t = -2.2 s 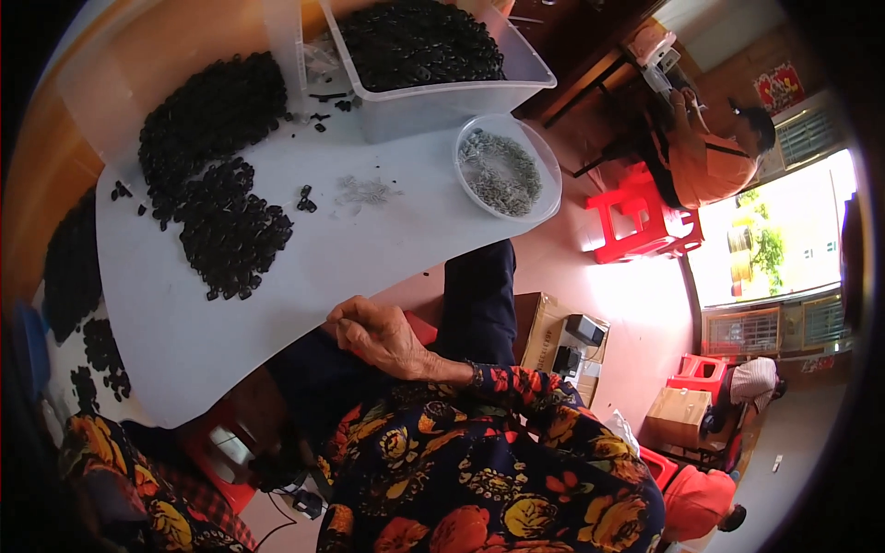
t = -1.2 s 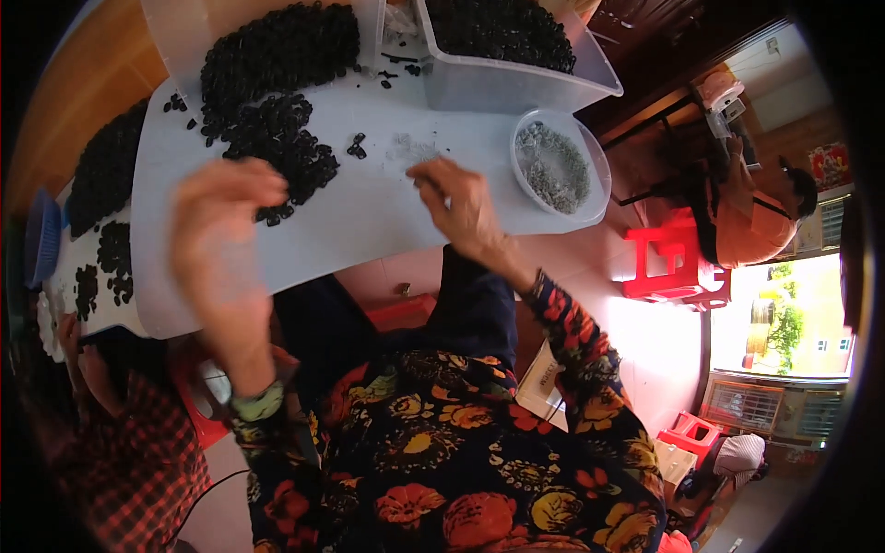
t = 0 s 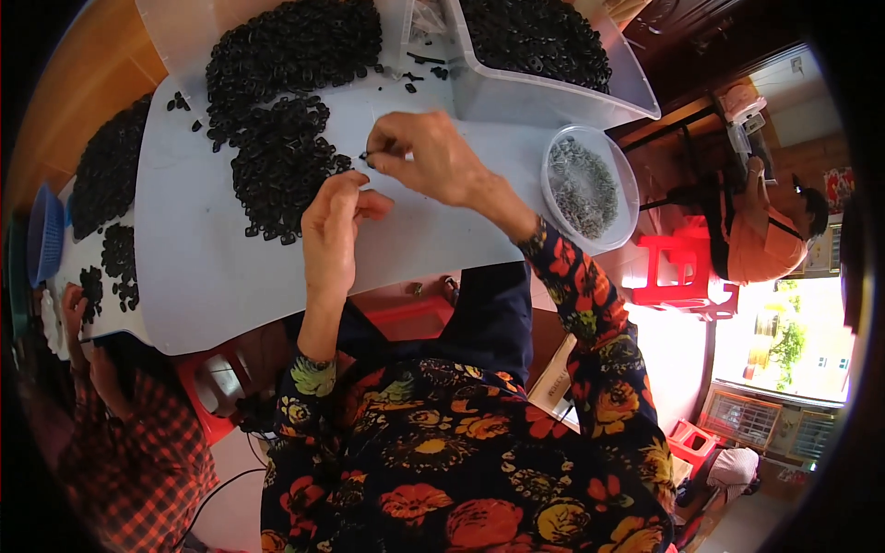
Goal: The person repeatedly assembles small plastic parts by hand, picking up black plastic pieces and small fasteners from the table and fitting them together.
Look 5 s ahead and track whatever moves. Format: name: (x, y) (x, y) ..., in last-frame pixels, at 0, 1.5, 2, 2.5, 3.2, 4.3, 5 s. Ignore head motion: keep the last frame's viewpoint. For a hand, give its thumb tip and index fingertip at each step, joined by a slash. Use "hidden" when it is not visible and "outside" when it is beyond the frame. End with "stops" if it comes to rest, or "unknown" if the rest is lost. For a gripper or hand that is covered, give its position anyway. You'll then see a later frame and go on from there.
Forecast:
small black plastic buckle frame: (366, 156) (387, 223) (386, 219) (388, 220) (388, 220) (419, 200) (422, 200)
left hand: (352, 182)/(370, 178) (379, 230)/(383, 225) (383, 228)/(385, 221) (383, 226)/(386, 221) (382, 226)/(384, 219) (408, 208)/(408, 204) (414, 209)/(412, 208)
right hand: (385, 159)/(385, 150) (427, 185)/(424, 176) (423, 180)/(415, 170) (421, 200)/(415, 190) (419, 200)/(409, 191) (428, 196)/(425, 183) (426, 198)/(429, 185)

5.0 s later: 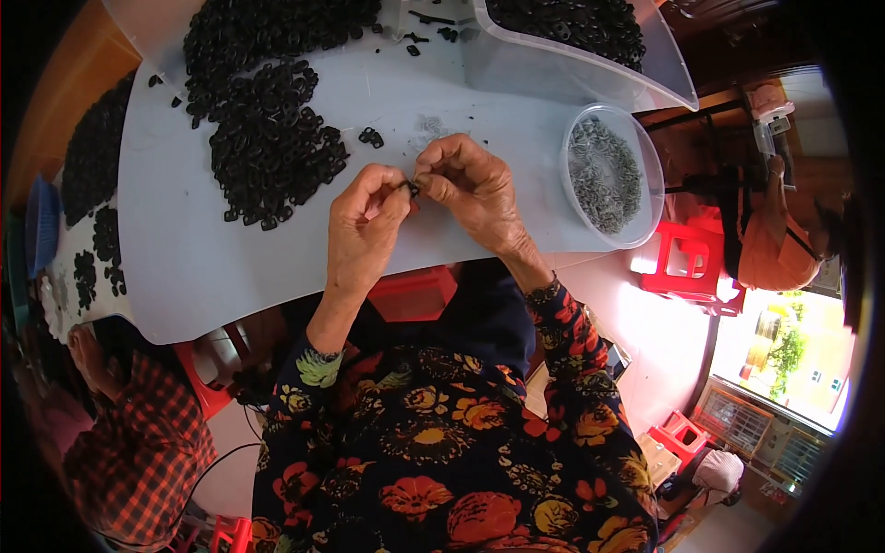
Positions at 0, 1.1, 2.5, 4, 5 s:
small black plastic buckle frame: (411, 188) (407, 193) (405, 192) (417, 180) (443, 203)
left hand: (408, 190)/(406, 188) (406, 198)/(404, 193) (401, 199)/(401, 197) (301, 171)/(304, 158) (371, 171)/(385, 153)
right hand: (422, 177)/(426, 163) (416, 186)/(419, 184) (409, 184)/(412, 185) (419, 186)/(421, 180) (450, 208)/(446, 197)

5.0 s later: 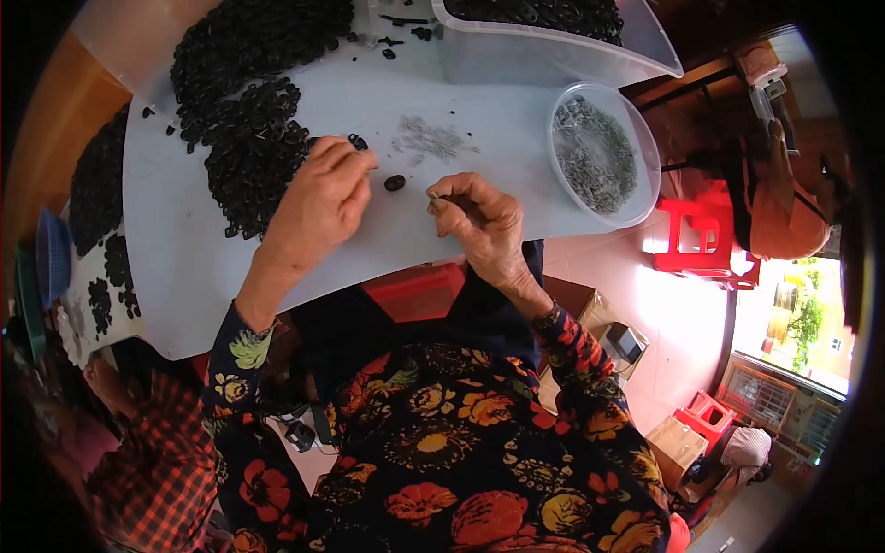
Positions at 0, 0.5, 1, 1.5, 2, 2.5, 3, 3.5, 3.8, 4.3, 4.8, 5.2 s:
small black plastic buckle frame: (433, 200) (427, 203) (403, 161) (397, 166) (396, 163) (396, 192) (395, 191) hidden hidden hidden hidden hidden
black oval plastic cap: (394, 182) (398, 186) (392, 169) (383, 167) (385, 166) (374, 168) (388, 174) (397, 175) stops
left hand: (358, 176)/(370, 157) (390, 196)/(391, 181) (374, 171)/(393, 166) (369, 164)/(386, 164) (371, 172)/(380, 170) (362, 173)/(368, 197) (375, 179)/(367, 193) (385, 173)/(376, 190) stops
right hand: (440, 204)/(435, 194) (432, 210)/(427, 197) (411, 165)/(404, 160) (406, 164)/(396, 156) (406, 159)/(397, 152) (403, 186)/(398, 179) (404, 191)/(407, 176) (404, 192)/(405, 166) (406, 191)/(406, 163) (403, 201)/(403, 167) (405, 194)/(400, 165) (401, 194)/(399, 164)

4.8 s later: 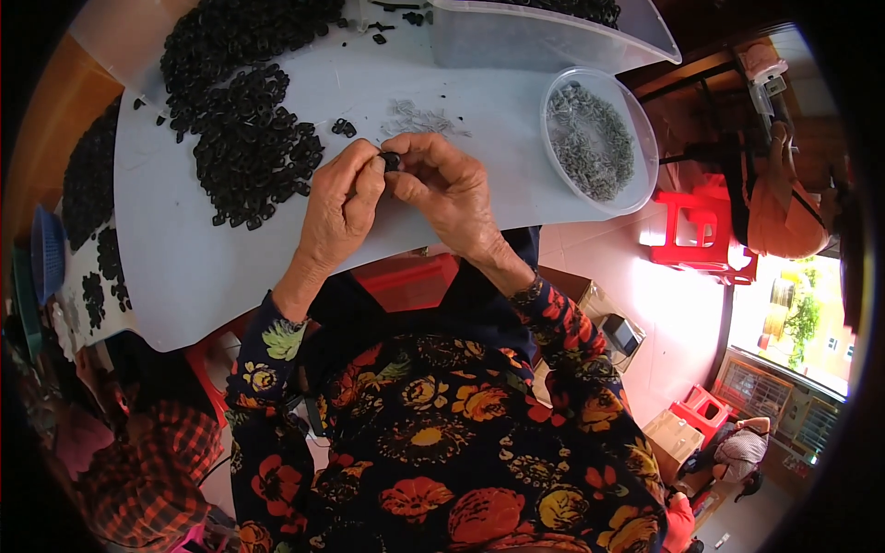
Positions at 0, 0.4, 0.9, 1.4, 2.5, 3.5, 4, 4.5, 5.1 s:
small black plastic buckle frame: (339, 126) (339, 126) (339, 126) (339, 126) (339, 126) (362, 137) (373, 143) (376, 163) (387, 165)
left hand: (380, 157)/(372, 171) (377, 157)/(370, 172) (375, 158)/(372, 176) (379, 162)/(371, 177) (382, 156)/(374, 181) (338, 128)/(333, 121) (357, 136)/(362, 140) (369, 166)/(368, 163) (378, 166)/(377, 173)
right hand: (393, 179)/(388, 150) (389, 179)/(387, 149) (386, 191)/(388, 151) (393, 190)/(394, 159) (391, 181)/(394, 158) (420, 172)/(418, 158) (388, 160)/(390, 143) (383, 159)/(383, 161) (397, 170)/(397, 160)

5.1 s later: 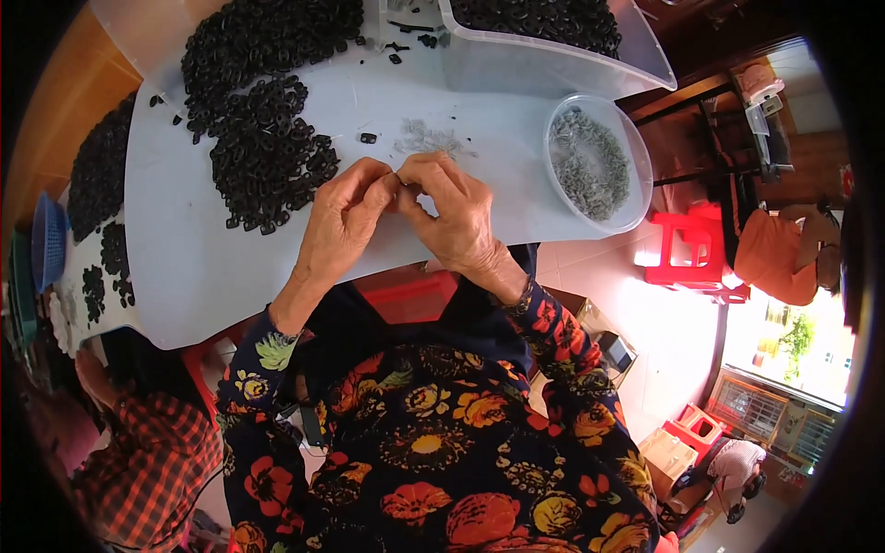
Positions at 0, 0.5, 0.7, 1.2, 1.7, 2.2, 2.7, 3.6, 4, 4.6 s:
small black plastic buckle frame: (400, 180) (390, 179) (391, 181) (391, 208) (395, 208) (386, 200) (391, 191) (396, 191) (393, 188) (401, 188)
left hand: (393, 181)/(389, 188) (388, 185)/(386, 190) (385, 187)/(385, 195) (384, 212)/(392, 212) (385, 213)/(395, 213) (379, 203)/(389, 210) (383, 195)/(389, 205) (391, 196)/(393, 204) (392, 196)/(393, 207) (397, 195)/(402, 205)
right hand: (408, 185)/(409, 176) (409, 187)/(406, 175) (407, 187)/(405, 177) (417, 168)/(417, 162) (422, 158)/(412, 154) (421, 178)/(414, 171) (405, 177)/(401, 173) (404, 179)/(401, 170) (397, 180)/(404, 184) (396, 179)/(405, 188)

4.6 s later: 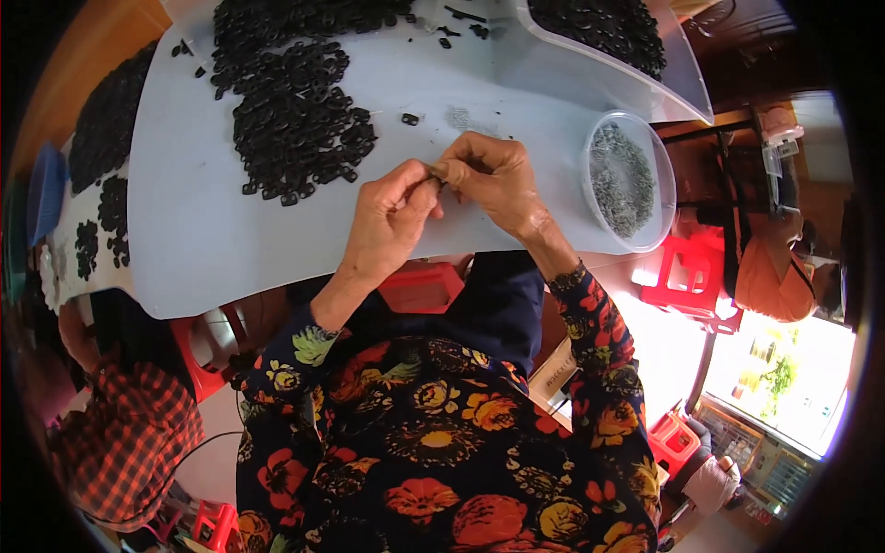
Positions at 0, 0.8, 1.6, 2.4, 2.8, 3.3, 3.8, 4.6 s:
small black plastic buckle frame: (437, 176) (434, 174) (443, 168) (462, 147) (444, 160) (454, 150) (453, 153) (437, 162)
black oval plastic cap: hidden hidden hidden (432, 143) (433, 135) (425, 134) (411, 161) (427, 151)
left hand: (433, 182)/(435, 192) (423, 179)/(426, 188) (350, 124)/(353, 118) (424, 145)/(429, 150) (420, 131)/(431, 142) (411, 139)/(414, 131) (398, 167)/(404, 153) (415, 155)/(419, 152)
right hand: (434, 166)/(441, 176) (443, 165)/(444, 169) (448, 168)/(447, 171) (470, 142)/(457, 139) (451, 155)/(449, 149) (461, 150)/(457, 139) (463, 152)/(458, 142) (446, 166)/(439, 162)

